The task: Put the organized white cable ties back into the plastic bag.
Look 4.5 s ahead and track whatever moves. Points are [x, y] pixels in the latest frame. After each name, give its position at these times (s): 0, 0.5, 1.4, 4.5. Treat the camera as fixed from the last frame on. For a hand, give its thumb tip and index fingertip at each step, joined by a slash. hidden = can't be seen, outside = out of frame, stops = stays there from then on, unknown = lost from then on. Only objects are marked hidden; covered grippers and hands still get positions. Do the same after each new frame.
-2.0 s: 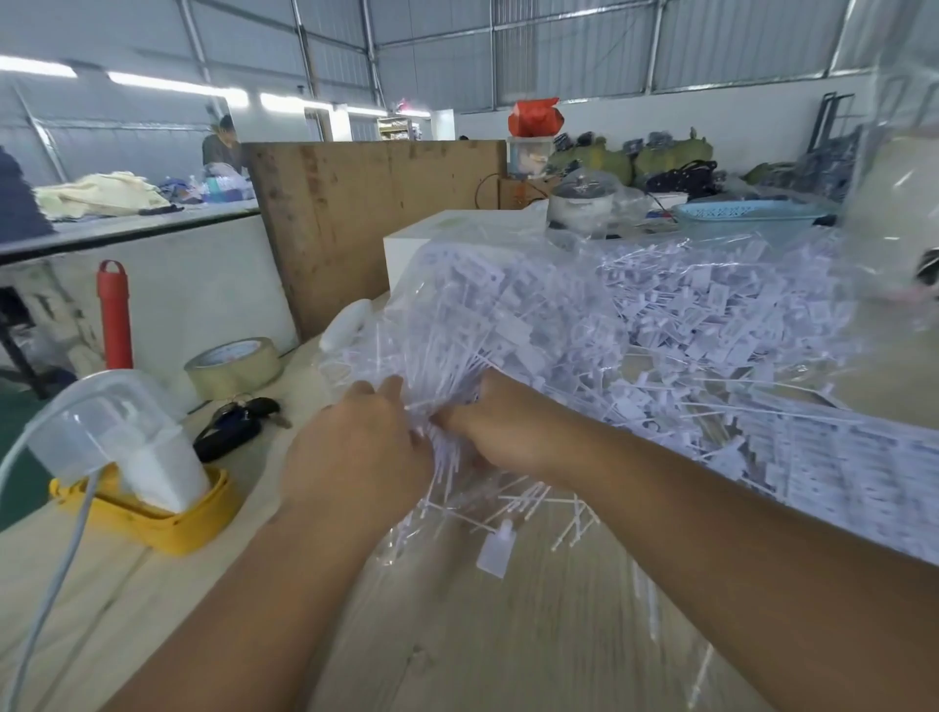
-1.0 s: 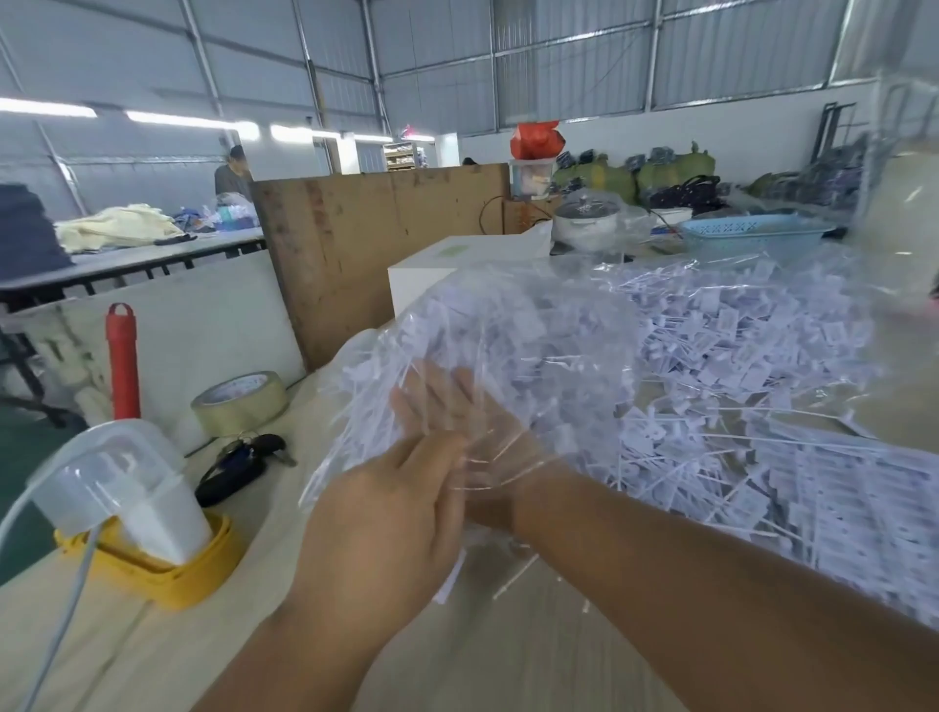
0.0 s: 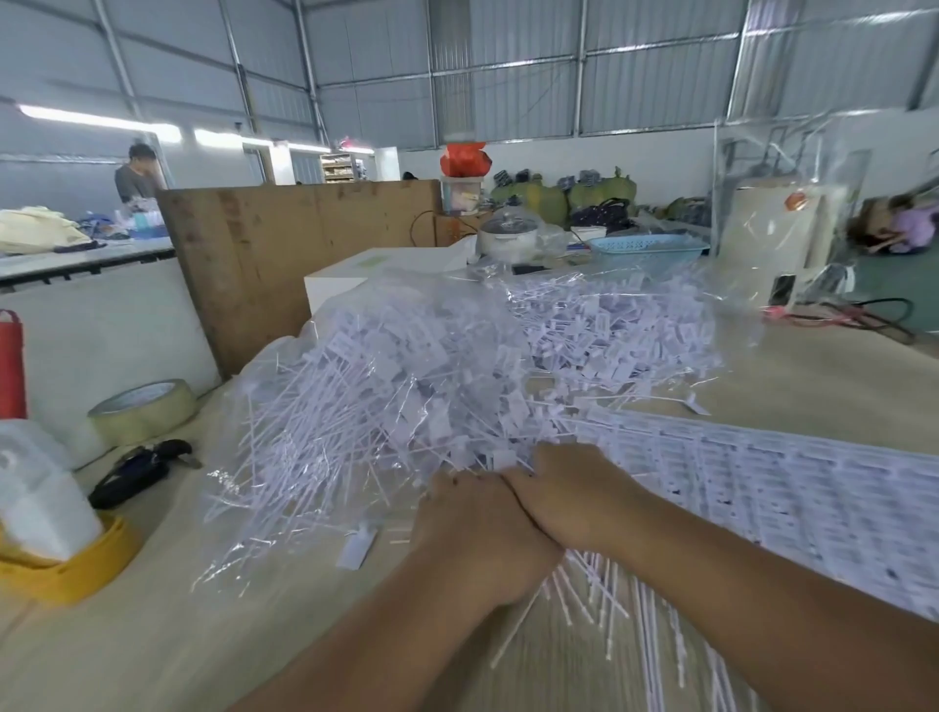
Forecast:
clear plastic bag of white cable ties: [374, 399] [374, 399] [374, 399] [360, 362]
handful of loose white cable ties: [536, 499] [520, 476] [529, 450] [412, 401]
left hand: [551, 522]/[517, 486] [524, 491]/[486, 457] [552, 483]/[501, 387] [386, 436]/[345, 457]
right hand: [499, 458]/[530, 490] [503, 479]/[507, 474] [493, 443]/[499, 443] [378, 359]/[406, 404]

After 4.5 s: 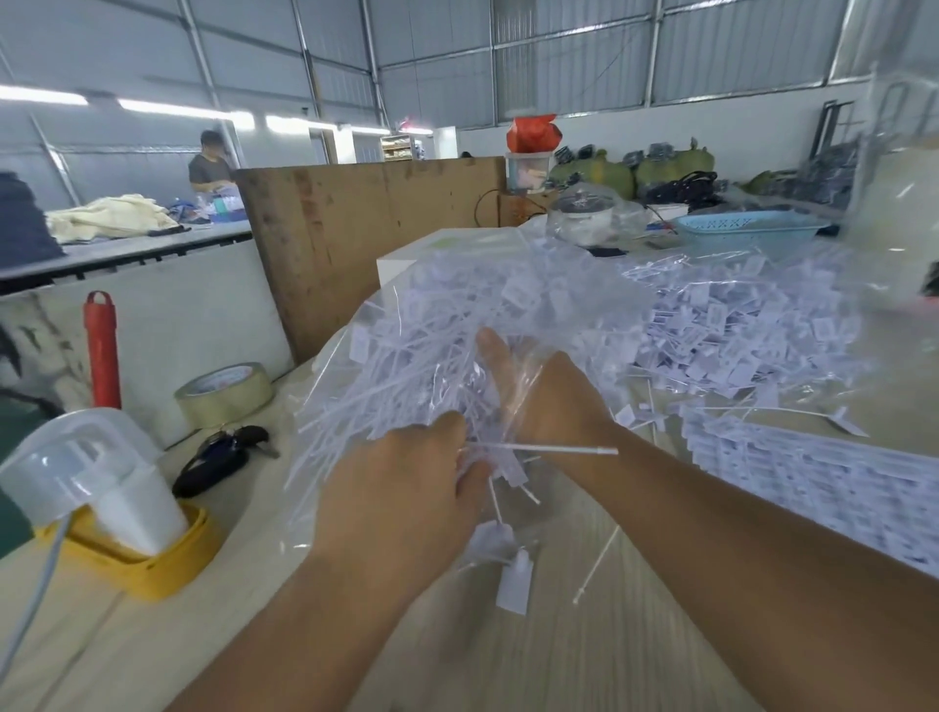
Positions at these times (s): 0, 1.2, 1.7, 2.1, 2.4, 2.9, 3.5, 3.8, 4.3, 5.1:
clear plastic bag of white cable ties: [455, 360] [461, 382] [460, 387] [456, 389] [457, 376] [460, 381] [459, 398] [460, 389] [456, 393] [451, 386]
left hand: [484, 447]/[440, 470] [520, 483]/[494, 436] [511, 480]/[496, 427] [472, 440]/[485, 411] [475, 451]/[495, 420] [581, 516]/[589, 434] [575, 528]/[550, 532] [566, 521]/[547, 535] [529, 493]/[543, 484] [564, 509]/[551, 508]
right hand: [469, 355]/[495, 405] [636, 486]/[632, 493] [643, 500]/[650, 501] [629, 417]/[621, 419] [493, 459]/[489, 459] [641, 469]/[676, 492] [659, 464]/[641, 465] [650, 460]/[644, 464] [671, 427]/[680, 425] [601, 360]/[621, 375]

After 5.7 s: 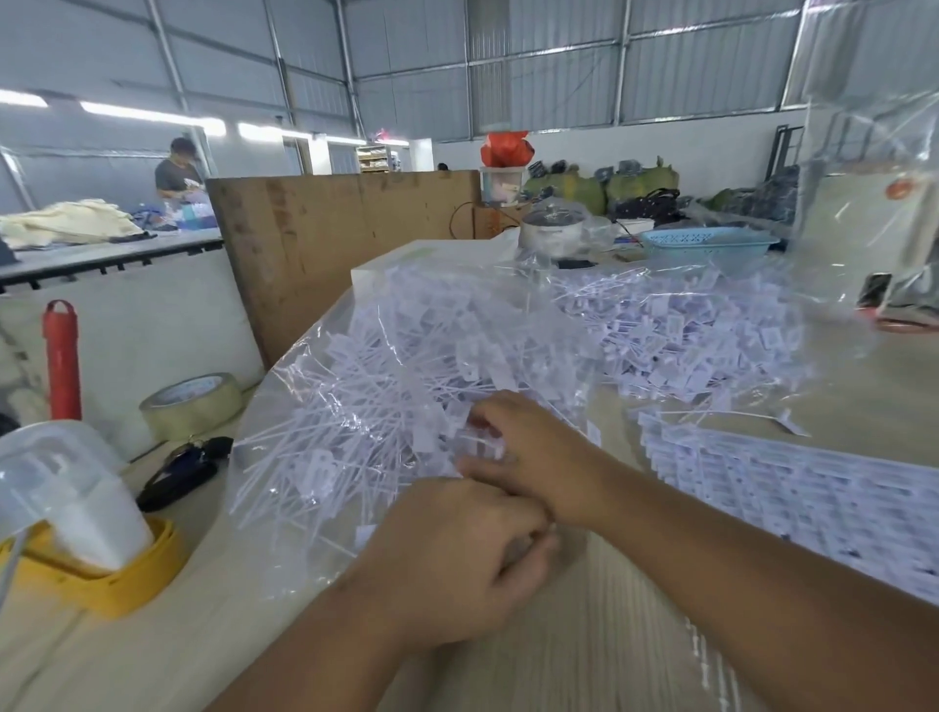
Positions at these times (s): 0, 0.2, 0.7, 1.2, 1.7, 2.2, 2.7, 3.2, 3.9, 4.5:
clear plastic bag of white cable ties: [414, 396] [415, 398] [413, 408] [398, 400] [406, 400] [415, 402] [415, 401] [439, 384] stops
stray white tagged cable tie: hidden hidden hidden hidden hidden hidden hidden [715, 432] [701, 424] [719, 398]
left hand: [552, 538]/[523, 549] [525, 485]/[523, 486] [523, 472]/[536, 450] [512, 415]/[513, 394] [531, 402]/[532, 361] [529, 452]/[534, 453] [535, 476]/[546, 464] [684, 397]/[677, 397] [668, 383]/[662, 390] [685, 375]/[678, 402]
right hand: [456, 457]/[462, 437] [531, 394]/[506, 368] [570, 408]/[574, 406] [605, 418]/[622, 425] [663, 431]/[678, 441] [561, 406]/[554, 418] [691, 405]/[690, 416] [722, 439]/[729, 438] [724, 429]/[744, 454] [735, 387]/[732, 399]

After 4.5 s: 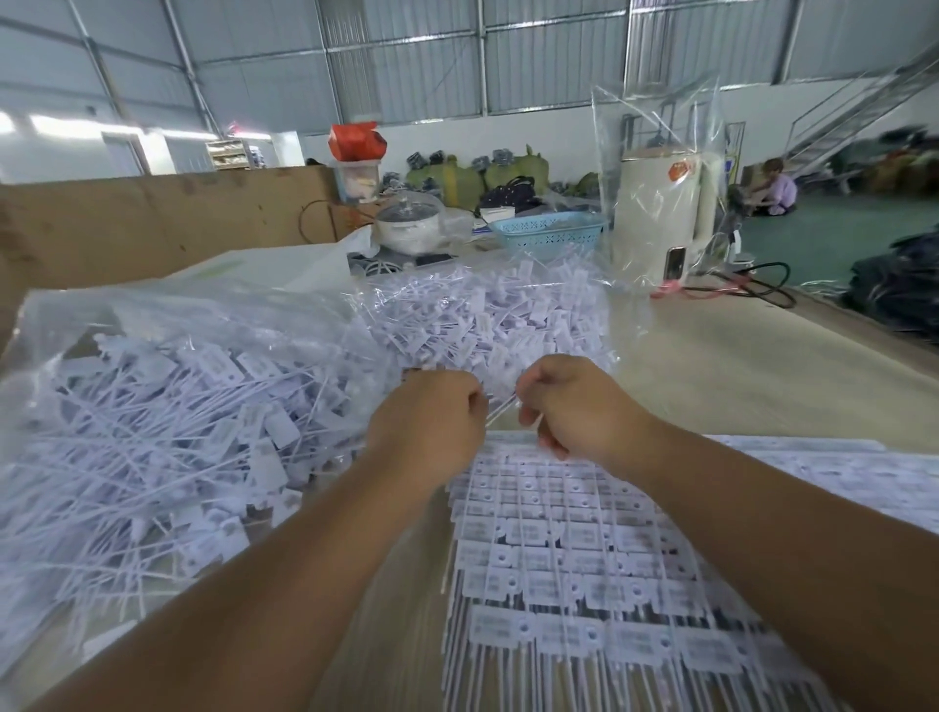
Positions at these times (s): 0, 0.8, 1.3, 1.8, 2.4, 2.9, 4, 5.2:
clear plastic bag of white cable ties: [176, 448] [176, 448] [129, 478] [41, 503] [61, 524] [23, 542] [90, 556] [90, 556]
stray white tagged cable tie: [511, 402] [519, 454] [319, 519] [145, 546] hidden hidden hidden hidden
strip of joined white cable ties: hidden hidden hidden hidden hidden [685, 481] [685, 481] [682, 455]
left hand: [477, 384]/[475, 412] [491, 480]/[503, 455] [276, 564]/[295, 550] [189, 664]/[237, 644] [261, 661]/[285, 646] [320, 550]/[341, 493] [501, 510]/[493, 546] [451, 471]/[451, 522]
right hand: [526, 388]/[521, 402] [481, 422]/[489, 437] [321, 516]/[321, 539] [136, 566]/[137, 559] [254, 543]/[262, 552] [517, 530]/[503, 500] [578, 598]/[554, 531] [454, 508]/[561, 501]

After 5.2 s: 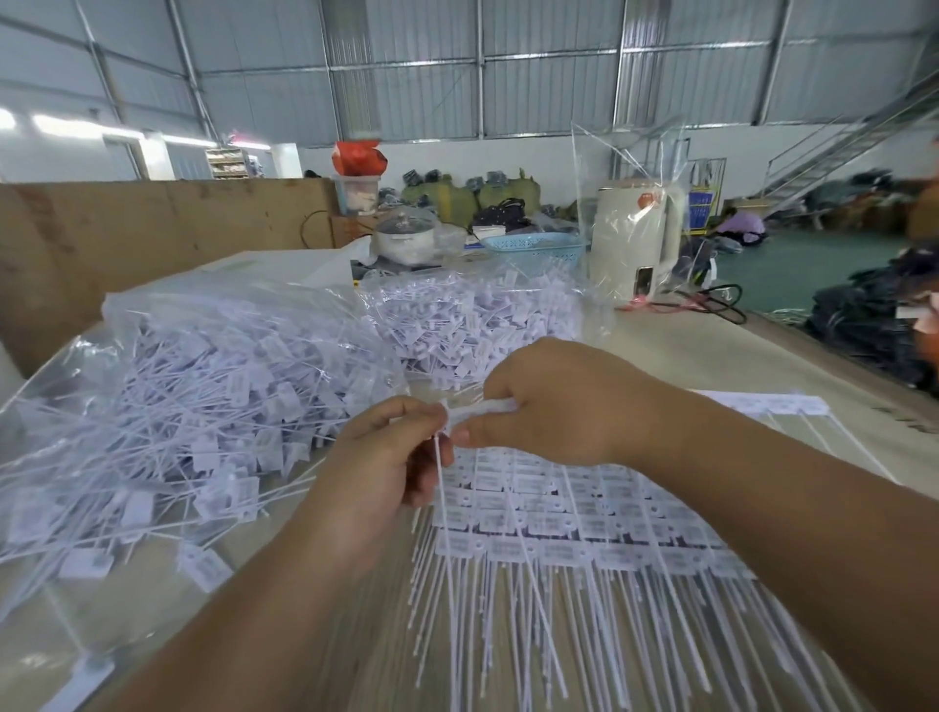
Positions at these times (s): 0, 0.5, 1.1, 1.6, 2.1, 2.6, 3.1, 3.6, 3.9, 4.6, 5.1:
strip of joined white cable ties: [616, 411] [618, 477] [632, 486] [646, 492] [651, 446] [643, 492] [645, 486] [630, 478] [626, 470] [638, 490] [628, 445]
small bundle of white tagged cable ties: hidden hidden [452, 468] [459, 485] [432, 442] [460, 488] [460, 483] [463, 460] [469, 464] [483, 491] [450, 442]
left hand: [443, 413]/[442, 441] [438, 400]/[433, 443] [468, 418]/[501, 448] [489, 454]/[499, 469] [438, 410]/[456, 437] [475, 449]/[476, 488] [496, 460]/[493, 483] [479, 421]/[484, 442] [481, 430]/[491, 453] [521, 452]/[517, 458] [468, 436]/[479, 417]
right hand: [445, 430]/[523, 433] [445, 432]/[526, 463] [469, 461]/[487, 441] [477, 498]/[504, 505] [509, 409]/[560, 438] [470, 498]/[466, 396] [483, 495]/[555, 505] [470, 445]/[538, 475] [491, 432]/[529, 457] [464, 499]/[469, 369] [493, 468]/[497, 462]

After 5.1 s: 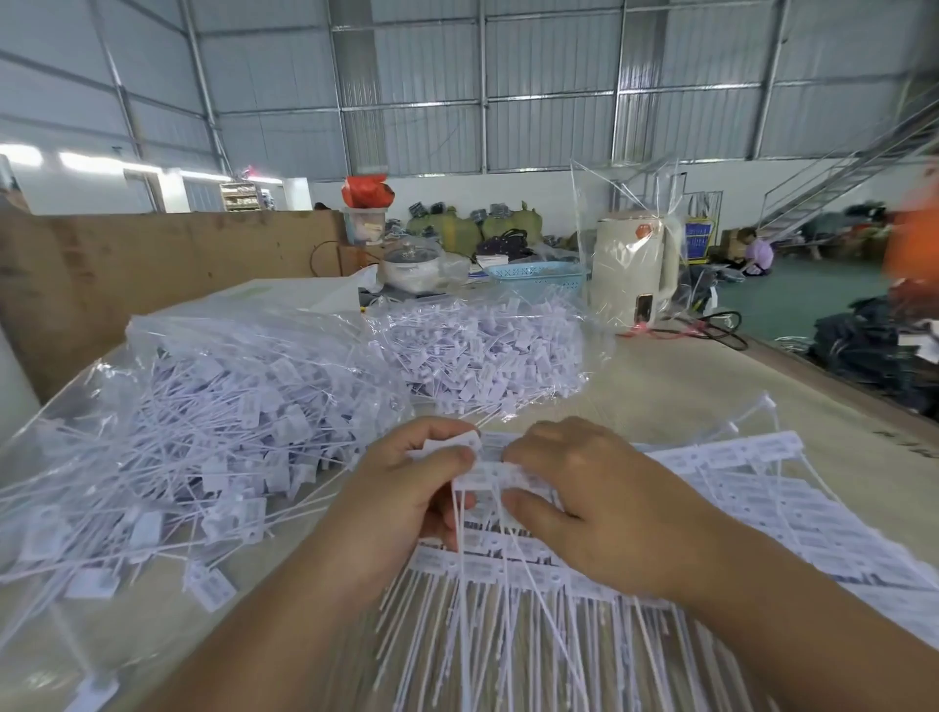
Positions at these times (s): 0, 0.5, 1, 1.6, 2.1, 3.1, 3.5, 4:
strip of joined white cable ties: [631, 467] [634, 474] [592, 476] [577, 494] [571, 481] [552, 493] [538, 456] [515, 475]
small bundle of white tagged cable ties: [455, 462] [455, 457] [390, 433] [455, 473] [450, 468] [459, 477] [449, 456] [447, 472]
left hand: [473, 456]/[483, 437] [491, 451]/[486, 439] [411, 404]/[413, 402] [485, 457]/[495, 453] [477, 450]/[482, 444] [508, 468]/[498, 456] [463, 417]/[468, 421] [490, 451]/[480, 446]
right hand: [497, 488]/[502, 482] [491, 475]/[527, 479] [493, 448]/[507, 453] [467, 489]/[465, 405] [489, 486]/[513, 490] [470, 511]/[468, 444] [484, 440]/[549, 477] [471, 495]/[471, 430]

